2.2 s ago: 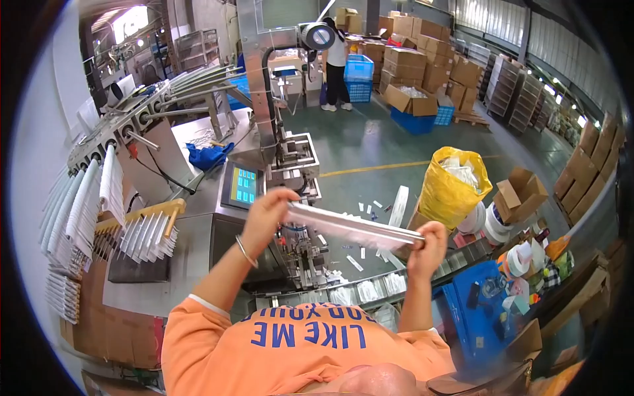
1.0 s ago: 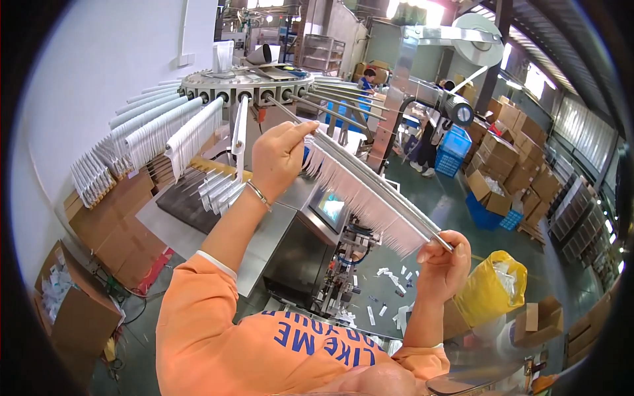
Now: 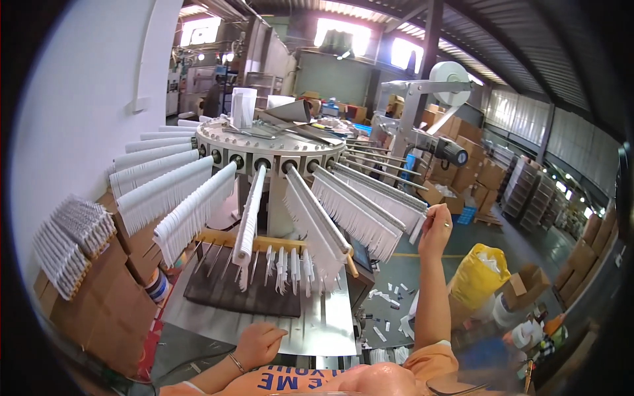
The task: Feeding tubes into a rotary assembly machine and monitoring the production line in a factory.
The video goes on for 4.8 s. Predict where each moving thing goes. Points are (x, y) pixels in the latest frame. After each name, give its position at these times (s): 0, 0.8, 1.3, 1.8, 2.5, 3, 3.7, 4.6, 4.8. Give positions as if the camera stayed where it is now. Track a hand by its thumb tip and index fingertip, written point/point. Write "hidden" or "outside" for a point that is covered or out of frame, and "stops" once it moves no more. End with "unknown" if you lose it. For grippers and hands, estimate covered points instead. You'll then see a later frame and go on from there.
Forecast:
metal transfer rod for white tubes: (386, 189) (411, 205) (454, 319) (416, 316) (404, 304) (314, 350) (271, 327) (303, 351) (298, 331)
left hand: (279, 340)/(284, 336) (268, 332)/(272, 328) (321, 335)/(330, 331) (407, 327)/(411, 311) (408, 325)/(406, 309) (260, 282)/(264, 278) (278, 311)/(286, 299) (282, 274)/(288, 274) (289, 255)/(290, 263)
right hand: (446, 204)/(432, 215) (463, 216)/(447, 226) (495, 319)/(483, 326) (445, 324)/(434, 317) (407, 351)/(412, 347) outside/(335, 389) (278, 360)/(275, 353) outside (314, 368)/(311, 362)

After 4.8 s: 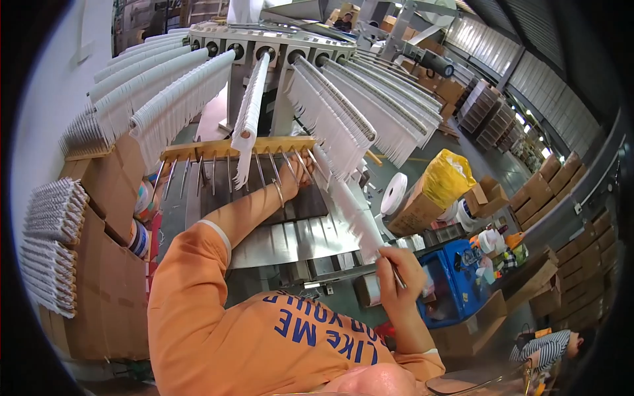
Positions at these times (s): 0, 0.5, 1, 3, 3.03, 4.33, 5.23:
metal transfer rod for white tubes: (363, 226) (393, 252) (404, 249) (449, 170) (449, 170) (445, 179) (437, 173)
left hand: (306, 156)/(308, 163) (338, 208)/(346, 206) (354, 234)/(342, 254) (441, 158)/(442, 156) (441, 156)/(442, 153) (418, 166)/(420, 166) (411, 165)/(413, 164)
right hand: (387, 258)/(385, 253) (448, 298)/(449, 292) (459, 246)/(453, 243) (465, 182)/(465, 180) (466, 182)/(465, 180) (468, 182)/(467, 180) (460, 175)/(459, 173)

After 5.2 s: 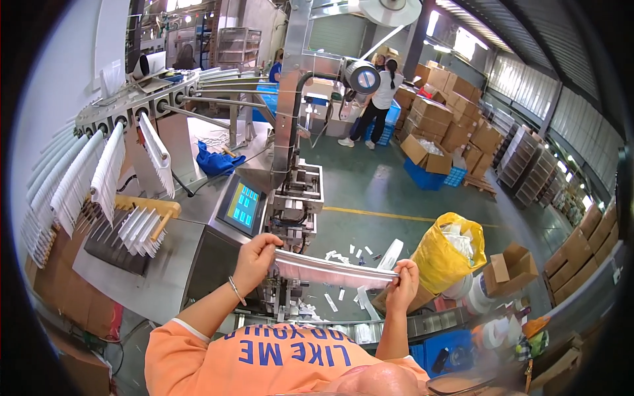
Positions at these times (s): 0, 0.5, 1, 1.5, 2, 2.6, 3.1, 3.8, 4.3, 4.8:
metal transfer rod for white tubes: (336, 264) (331, 239) (302, 165) (225, 123) (206, 121) (213, 119) (220, 125) (265, 140) (312, 262) (311, 264)
left hand: (273, 247)/(279, 246) (267, 213)/(272, 209) (222, 138)/(230, 118) (226, 266)/(238, 256) (166, 297)/(168, 294) (167, 296)/(168, 294) (165, 295)/(166, 294) (163, 295)/(164, 294) (219, 291)/(223, 280) (295, 281)/(302, 258)
right hand: (404, 267)/(401, 264) (406, 252)/(401, 251) (397, 202)/(381, 196) (276, 131)/(269, 130) (283, 122)/(267, 139) (286, 124)/(269, 141) (301, 129)/(282, 145) (355, 153)/(330, 165) (390, 267)/(375, 277) (341, 274)/(336, 263)

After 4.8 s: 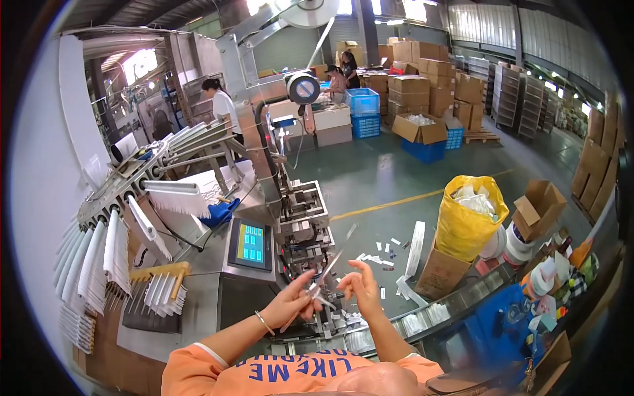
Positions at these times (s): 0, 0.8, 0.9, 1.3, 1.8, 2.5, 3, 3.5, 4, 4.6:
metal transfer rod for white tubes: (322, 277) (222, 352) (198, 361) (156, 365) (130, 353) (152, 357) (181, 360) (205, 380) (236, 317) (290, 230)
left hand: (311, 298)/(313, 274) (211, 367)/(228, 341) (195, 358)/(209, 337) (167, 282)/(171, 283) (176, 274)/(180, 281) (180, 278)/(188, 273) (164, 322)/(173, 320) (171, 353)/(171, 360) (205, 343)/(208, 354) (326, 274)/(335, 269)
right hand: (351, 279)/(345, 269) outside outside outside (138, 378)/(132, 374) (161, 389)/(154, 386) outside outside (291, 334)/(293, 338) (336, 272)/(334, 266)

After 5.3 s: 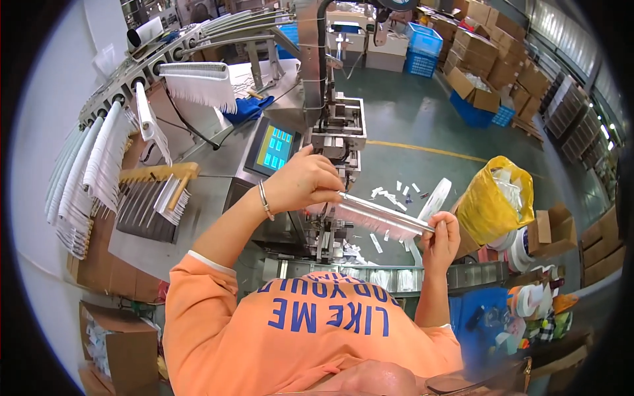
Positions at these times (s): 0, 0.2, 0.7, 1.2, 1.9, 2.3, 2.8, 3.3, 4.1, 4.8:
metal transfer rod for white tubes: (376, 210) (379, 207) (381, 202) (395, 198) (382, 162) (359, 82) (315, 40) (243, 43) (244, 44) (405, 112)
left hand: (335, 197)/(340, 186) (335, 191)/(340, 182) (331, 186)/(337, 169) (328, 175)/(332, 172) (303, 136)/(309, 137) (281, 75)/(285, 57) (262, 75)/(253, 54) (255, 229)/(263, 219) (199, 256)/(201, 253) (198, 257)/(201, 254)
right hand: (442, 220)/(436, 217) (445, 217)/(439, 215) (447, 209)/(440, 207) (468, 205)/(463, 203) (462, 166)/(449, 169) (447, 109)/(431, 105) (391, 42)/(373, 40) (320, 26)/(303, 35) (322, 29)/(308, 47) (479, 136)/(460, 145)

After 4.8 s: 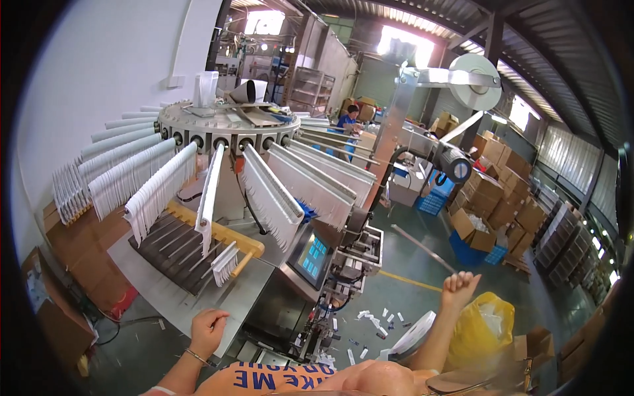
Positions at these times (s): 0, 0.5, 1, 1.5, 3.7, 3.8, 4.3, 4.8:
metal transfer rod for white tubes: (428, 252) (270, 329) (187, 338) (199, 327) hidden hidden hidden hidden
wooden rack with metal pins: (208, 227) (208, 227) (208, 227) (208, 227) (74, 216) (88, 186) (130, 164) (142, 169)
left hand: (221, 320)/(225, 318) (207, 276)/(211, 278) (249, 258)/(249, 258) (191, 304)/(206, 304) (46, 239)/(52, 240) (53, 259)/(57, 260) (86, 280)/(88, 283) (86, 267)/(89, 270)
right hand: (477, 273)/(463, 280) outside/(296, 393) (160, 386)/(183, 387) (190, 365)/(193, 360) (90, 263)/(93, 263) (90, 230)/(95, 231) (139, 179)/(140, 181) (158, 180)/(159, 181)

